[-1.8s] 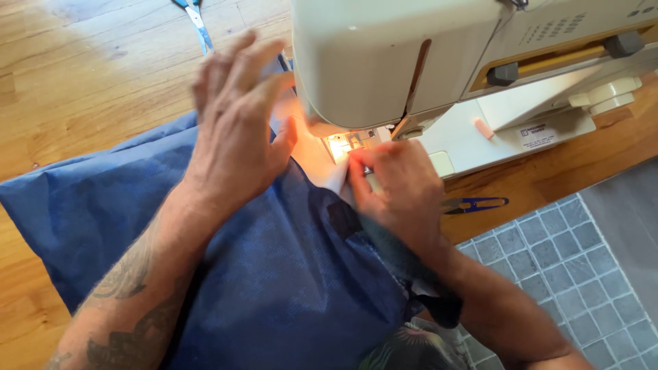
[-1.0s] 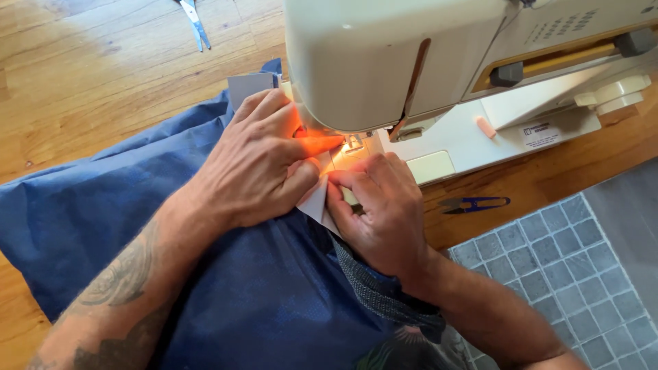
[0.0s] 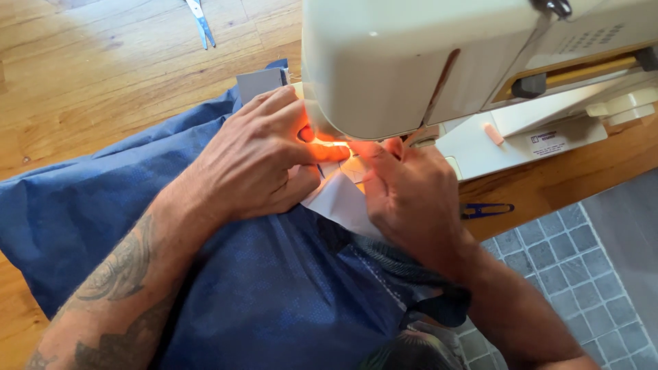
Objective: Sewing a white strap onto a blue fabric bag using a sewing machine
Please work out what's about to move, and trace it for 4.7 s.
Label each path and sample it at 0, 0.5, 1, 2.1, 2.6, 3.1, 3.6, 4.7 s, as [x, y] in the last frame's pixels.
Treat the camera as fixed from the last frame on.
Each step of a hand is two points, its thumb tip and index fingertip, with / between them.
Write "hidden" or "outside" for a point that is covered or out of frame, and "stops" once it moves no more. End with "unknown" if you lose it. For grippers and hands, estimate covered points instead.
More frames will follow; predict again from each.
blue fabric bag: [234, 255] [236, 252] [241, 248] [240, 245] [218, 247] [213, 248] [221, 255] [237, 224]
white strap: [339, 201] [343, 194] [347, 192] [332, 192] [304, 186] [272, 195] [317, 193] [355, 183]
left hand: [311, 163]/[345, 165] [306, 155]/[295, 160] [315, 158]/[289, 165] [300, 142]/[279, 141] [272, 106]/[245, 94] [224, 125]/[228, 97] [281, 99]/[285, 93] [296, 86]/[300, 84]
right hand: [374, 172]/[353, 139] [390, 168]/[360, 141] [402, 160]/[384, 152] [362, 216]/[345, 189] [358, 232]/[327, 216] [337, 242]/[296, 229] [361, 265]/[344, 248] [391, 214]/[362, 202]

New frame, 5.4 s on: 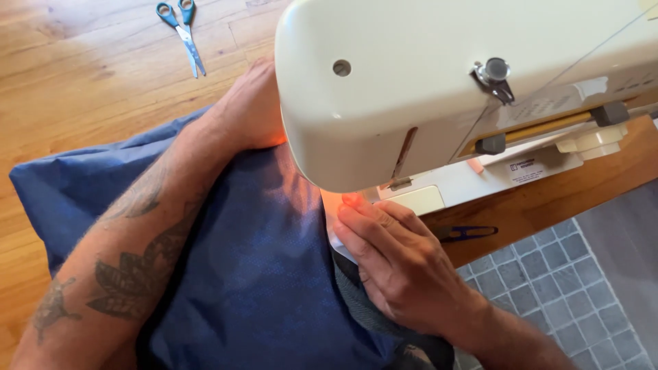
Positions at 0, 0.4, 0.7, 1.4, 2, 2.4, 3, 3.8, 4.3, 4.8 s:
blue fabric bag: [228, 242] [224, 231] [222, 243] [221, 260] [227, 246] [224, 240] [227, 241] [229, 252] [224, 257] [228, 264]
white strap: [333, 214] [328, 216] [327, 218] [332, 217] [367, 232] [365, 233] [368, 235] [385, 241] [375, 275] [439, 266]
left hand: [301, 113]/[298, 107] [309, 104]/[302, 96] [319, 103]/[317, 81] [328, 175]/[328, 140] [332, 196]/[332, 155] [331, 197]/[331, 145] [331, 199]/[331, 143] [334, 198]/[326, 157] [335, 194]/[329, 156] [334, 195]/[331, 149]
right hand: [366, 248]/[336, 224] [357, 242]/[332, 216] [357, 248]/[329, 223] [349, 246]/[331, 223] [432, 172]/[464, 179] [430, 127]/[447, 131] [404, 235]/[409, 248] [449, 309]/[441, 315] [510, 330]/[483, 309] [418, 296]/[400, 236]

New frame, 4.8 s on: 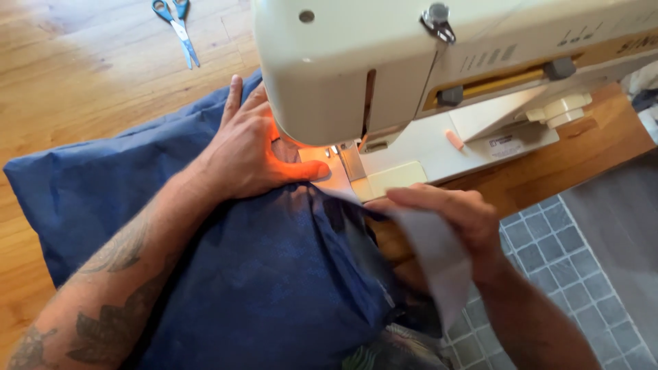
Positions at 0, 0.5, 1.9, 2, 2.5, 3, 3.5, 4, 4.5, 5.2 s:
blue fabric bag: [221, 234] [205, 225] [216, 207] [215, 206] [216, 201] [215, 198] [206, 203] [202, 215] [214, 234] [222, 228]
white strap: [422, 231] [439, 227] [345, 224] [344, 222] [339, 219] [339, 221] [352, 237] [349, 248] stops
left hand: [322, 172]/[319, 130] [368, 272]/[389, 250] [309, 239]/[330, 194] [315, 236]/[331, 188] [301, 245]/[338, 182] [308, 235]/[341, 181] [320, 233]/[344, 183] [305, 255]/[339, 181] [268, 111]/[262, 74] [284, 89]/[256, 90]
right hand: [400, 253]/[383, 202] [405, 248]/[411, 200] [365, 273]/[355, 262] [366, 271]/[354, 258] [376, 276]/[359, 268] [373, 274]/[358, 267] [393, 221]/[368, 214] [355, 229]/[339, 223] [369, 238]/[337, 224] [373, 243]/[338, 225]

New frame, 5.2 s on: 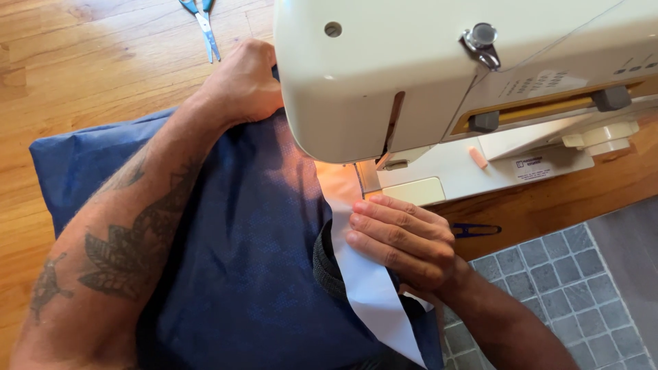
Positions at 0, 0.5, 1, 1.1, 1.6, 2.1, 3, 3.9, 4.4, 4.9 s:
blue fabric bag: [228, 231] [227, 229] [229, 222] [230, 220] [229, 211] stops
white strap: [360, 265] [357, 263] [358, 258] [358, 255] [356, 244] [359, 258] stops
left hand: [303, 90]/[274, 89] [305, 87]/[272, 83] [307, 78]/[293, 80] [306, 76]/[287, 78] [308, 69]/[285, 68] [303, 67]/[277, 69] [298, 71]/[276, 74] [302, 77]/[286, 78] [304, 76]/[291, 76] [306, 73]/[295, 73]
right hand: [382, 262]/[347, 239] [381, 254]/[345, 236] [372, 237]/[345, 225] [368, 233]/[344, 222] [367, 220]/[341, 210] [370, 234]/[348, 223] [373, 245]/[356, 242] stops

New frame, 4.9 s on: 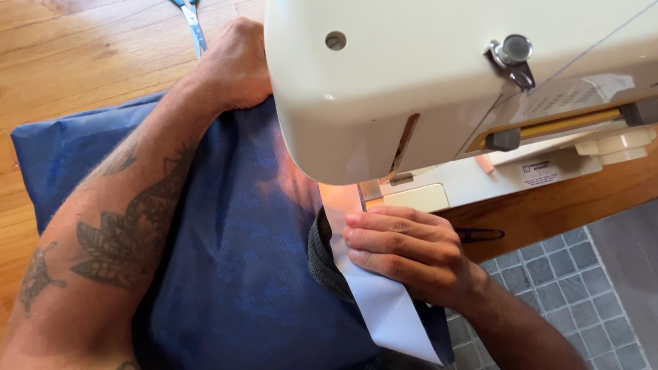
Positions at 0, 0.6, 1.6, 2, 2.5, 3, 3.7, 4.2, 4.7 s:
blue fabric bag: [218, 226] [218, 218] [203, 218] [172, 191] [213, 231] [221, 214] [221, 212] [219, 211] [218, 206]
white strap: [358, 275] [358, 264] [355, 259] [351, 263] [359, 264] [353, 250] [355, 258] [355, 256] [351, 246]
left hand: [300, 72]/[289, 72] [302, 59]/[296, 56] [139, 99]/[123, 116] [134, 30]/[77, 31] [179, 64]/[197, 23] [421, 10]/[392, 20] [382, 70]/[369, 65] [358, 37]/[352, 23] [307, 33]/[310, 8]
right hand: [377, 262]/[353, 260] [370, 246]/[352, 247] [366, 239]/[347, 234] [367, 246]/[342, 235] [363, 243]/[345, 232] [366, 241]/[344, 232] [380, 247]/[352, 242] [379, 251]/[350, 241] [366, 238]/[344, 230]

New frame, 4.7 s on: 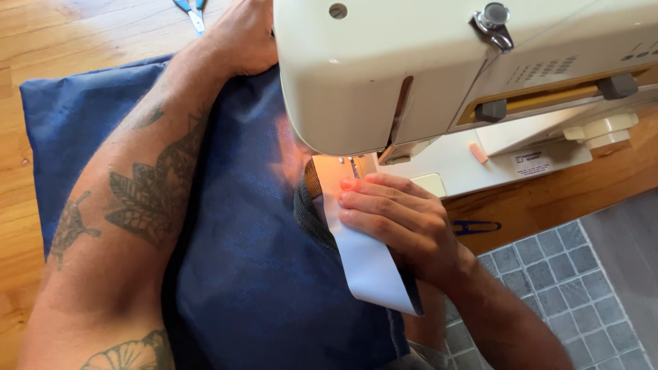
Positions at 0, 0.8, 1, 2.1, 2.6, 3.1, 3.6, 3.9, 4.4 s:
blue fabric bag: [221, 197] [218, 189] [210, 190] [215, 191] [215, 183] [214, 184] [202, 188] [205, 189] [208, 186]
left hand: [307, 36]/[309, 13] [297, 34]/[300, 21] [289, 34]/[295, 27] [284, 44]/[277, 32] [290, 30]/[289, 1] [287, 25]/[284, 1] [272, 15]/[231, 30] [273, 28]/[250, 36] [273, 44]/[265, 31]
right hand: [364, 222]/[342, 217] [373, 231]/[345, 220] [372, 230]/[345, 220] [367, 231]/[345, 219] [360, 213]/[342, 207] [369, 218]/[356, 213] [382, 231]/[356, 221] [383, 234]/[361, 224] [383, 234]/[358, 228]

